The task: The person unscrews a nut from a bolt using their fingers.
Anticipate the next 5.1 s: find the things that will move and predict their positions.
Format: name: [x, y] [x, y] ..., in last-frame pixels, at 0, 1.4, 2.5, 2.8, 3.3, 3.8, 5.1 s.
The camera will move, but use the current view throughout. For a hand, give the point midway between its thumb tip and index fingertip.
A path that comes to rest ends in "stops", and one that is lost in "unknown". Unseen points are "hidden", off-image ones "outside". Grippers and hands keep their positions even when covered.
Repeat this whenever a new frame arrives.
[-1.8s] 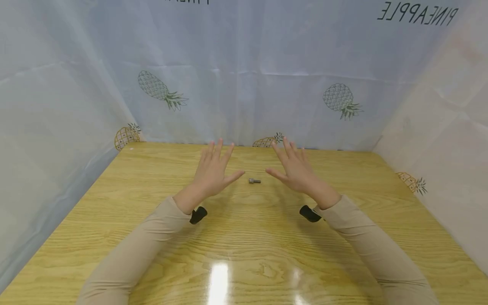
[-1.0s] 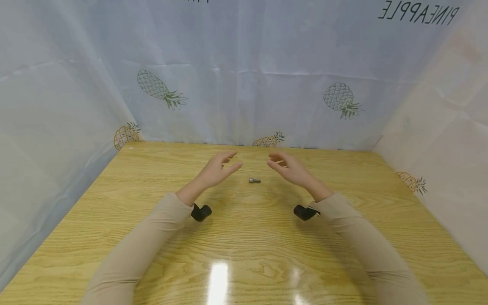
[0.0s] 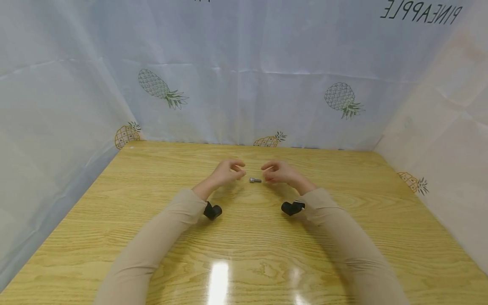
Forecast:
silver metal bolt: [255, 180] [255, 180] [255, 180] [255, 178] [255, 171] [256, 167] [254, 166]
small silver hex nut: [253, 180] [252, 180] [252, 180] [254, 178] [254, 171] [254, 167] [254, 166]
left hand: [244, 170] [250, 179] [251, 181] [251, 178] [253, 170] stops
right hand: [262, 173] [258, 182] [257, 183] [259, 180] [260, 174] [260, 170] [254, 168]

